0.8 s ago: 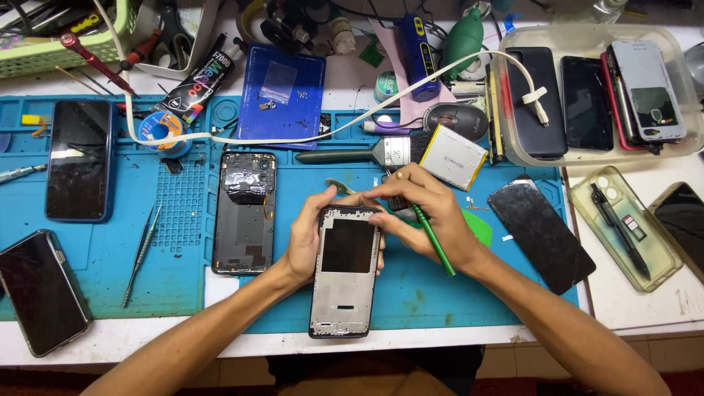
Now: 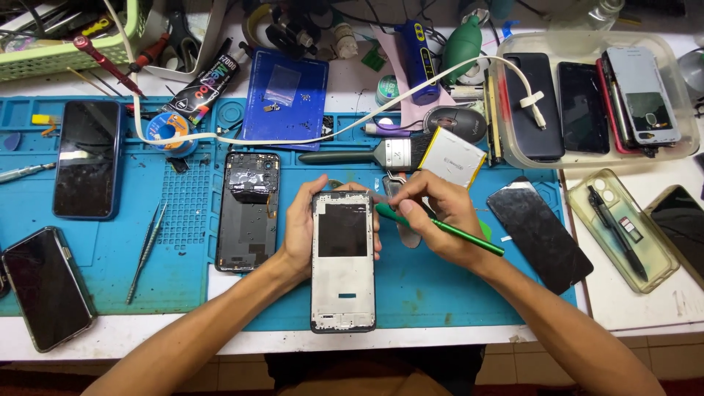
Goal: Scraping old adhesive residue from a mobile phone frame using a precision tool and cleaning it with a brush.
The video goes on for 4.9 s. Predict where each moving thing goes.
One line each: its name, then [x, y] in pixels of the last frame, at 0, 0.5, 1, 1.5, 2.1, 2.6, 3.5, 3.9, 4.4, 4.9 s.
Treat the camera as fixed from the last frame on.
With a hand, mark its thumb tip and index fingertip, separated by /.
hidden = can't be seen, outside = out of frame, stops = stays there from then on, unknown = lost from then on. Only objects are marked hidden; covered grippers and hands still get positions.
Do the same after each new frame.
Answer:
green precision knife: [439, 225] [428, 227] [428, 233] [424, 238] [428, 236] [428, 239] [430, 237] [430, 236] [432, 237] [427, 234]
right hand: [403, 200]/[394, 202] [387, 212]/[385, 207] [386, 213]/[386, 209] [391, 217]/[389, 226] [387, 216]/[390, 212] [386, 221]/[388, 220] [389, 216]/[394, 218] [390, 216]/[395, 218] [388, 222]/[394, 221] [384, 219]/[387, 219]

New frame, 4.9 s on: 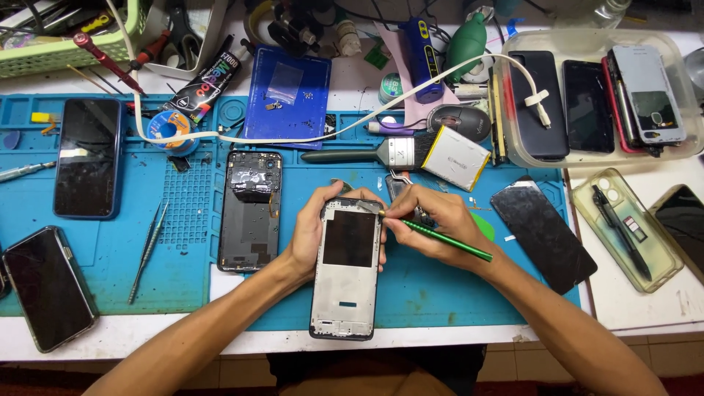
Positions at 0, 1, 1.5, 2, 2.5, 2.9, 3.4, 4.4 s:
green precision knife: [431, 233] [441, 199] [437, 204] [434, 207] [435, 207] [437, 206] [442, 203] [436, 236]
right hand: [388, 218]/[391, 218] [400, 199]/[394, 190] [395, 202]/[391, 195] [391, 207]/[385, 202] [392, 208]/[387, 202] [394, 208]/[388, 200] [397, 207]/[393, 196] [381, 227]/[385, 219]

